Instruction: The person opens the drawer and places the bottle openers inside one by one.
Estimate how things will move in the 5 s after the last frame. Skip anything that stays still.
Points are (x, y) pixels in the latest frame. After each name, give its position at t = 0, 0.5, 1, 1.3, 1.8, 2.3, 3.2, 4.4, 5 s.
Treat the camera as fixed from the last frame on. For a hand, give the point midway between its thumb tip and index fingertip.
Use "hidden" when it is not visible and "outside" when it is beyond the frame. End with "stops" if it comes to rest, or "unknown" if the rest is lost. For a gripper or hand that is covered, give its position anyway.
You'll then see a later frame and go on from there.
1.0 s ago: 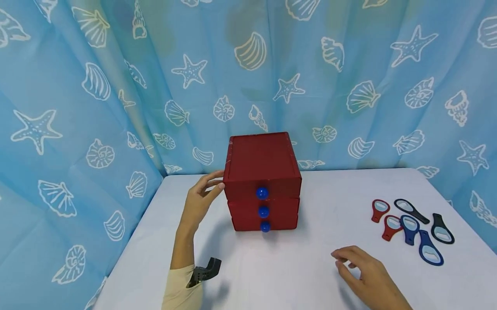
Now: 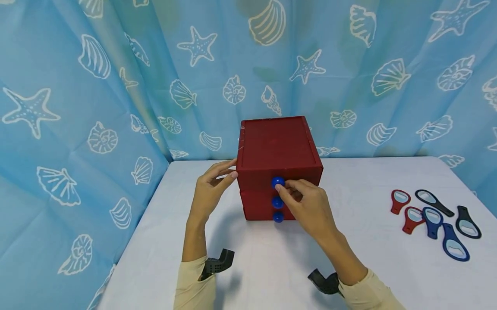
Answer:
red drawer with blue knob: (279, 179) (280, 185) (282, 200) (284, 207) stops
blue bottle opener: (454, 244) (454, 244) (454, 244) (454, 244) (454, 244) (454, 244) (458, 242) (449, 231) (440, 226)
right hand: (283, 187) (284, 195) (287, 210) (289, 219) (375, 218) (463, 245) (460, 254) (452, 240) (441, 235)

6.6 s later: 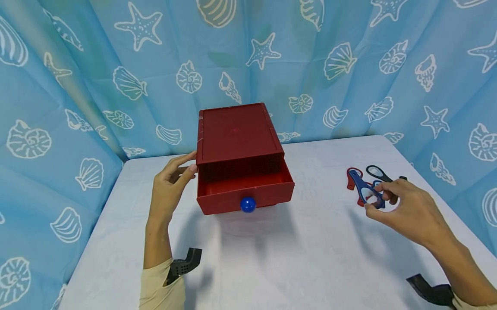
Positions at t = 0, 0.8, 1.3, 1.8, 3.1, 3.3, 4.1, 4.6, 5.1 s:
blue bottle opener: (367, 190) (357, 183) (343, 176) (320, 170) (271, 166) (246, 189) stops
right hand: (370, 199) (360, 191) (348, 185) (327, 182) (285, 169) (290, 166) (360, 176) (378, 187) (381, 199)

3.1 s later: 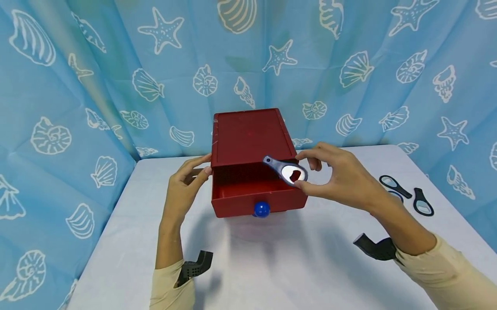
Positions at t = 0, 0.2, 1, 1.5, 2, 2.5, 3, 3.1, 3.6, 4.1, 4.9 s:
blue bottle opener: (287, 171) (260, 194) stops
blue bottle opener: (396, 197) (396, 197) (396, 197) (396, 197) (396, 197) (402, 201) (403, 199) (403, 199) (401, 193) (393, 187) (376, 182)
right hand: (301, 174) (306, 171) (376, 185) (394, 197) (396, 210) (396, 216) (403, 215) (404, 214) (403, 210) (398, 203) (385, 198)

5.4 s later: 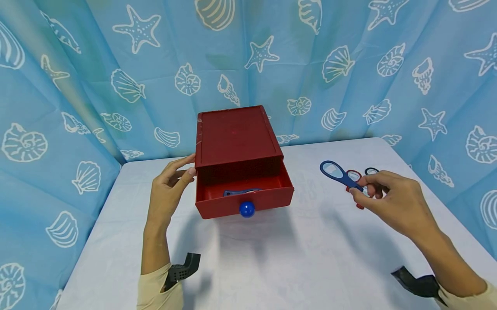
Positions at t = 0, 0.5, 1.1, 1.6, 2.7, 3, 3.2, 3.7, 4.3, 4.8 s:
red drawer with blue knob: (245, 202) (245, 202) (245, 202) (245, 202) (245, 202) (245, 202) (245, 202) (245, 202) (246, 200) (245, 192)
blue bottle opener: (339, 175) (327, 173) (312, 172) (302, 171) (280, 169) (273, 167) (266, 170) (257, 184) (257, 184) hidden
right hand: (356, 189) (345, 187) (332, 187) (320, 185) (304, 180) (297, 179) (291, 178) (300, 191) (297, 183) (293, 174)

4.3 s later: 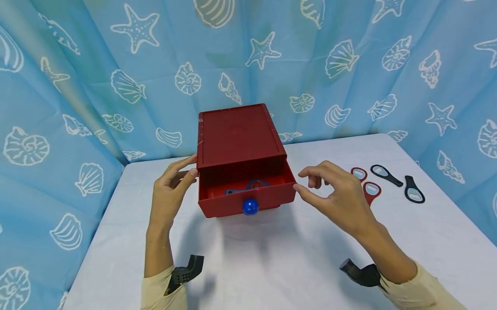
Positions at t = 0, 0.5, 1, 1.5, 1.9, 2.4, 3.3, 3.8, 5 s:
red drawer with blue knob: (248, 201) (247, 192) (244, 180) (244, 173) stops
red drawer with blue knob: hidden (244, 193) (244, 193) (244, 193) (244, 193) (244, 193) (244, 193) (245, 200) (252, 211)
right hand: (300, 183) (297, 174) (292, 164) (290, 158) (290, 158) (266, 198) (252, 199) (253, 208) (258, 220)

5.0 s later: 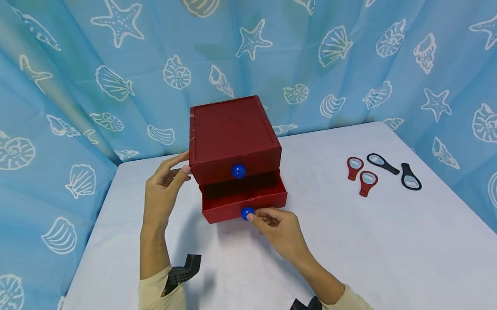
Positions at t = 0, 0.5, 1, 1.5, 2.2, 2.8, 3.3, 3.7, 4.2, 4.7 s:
red drawer with blue knob: (245, 208) (248, 213) (248, 217) (249, 222) (252, 230) stops
right hand: (253, 215) (255, 221) (255, 225) (257, 230) (260, 238) (284, 234) (343, 191) (370, 187) (370, 193) (378, 192)

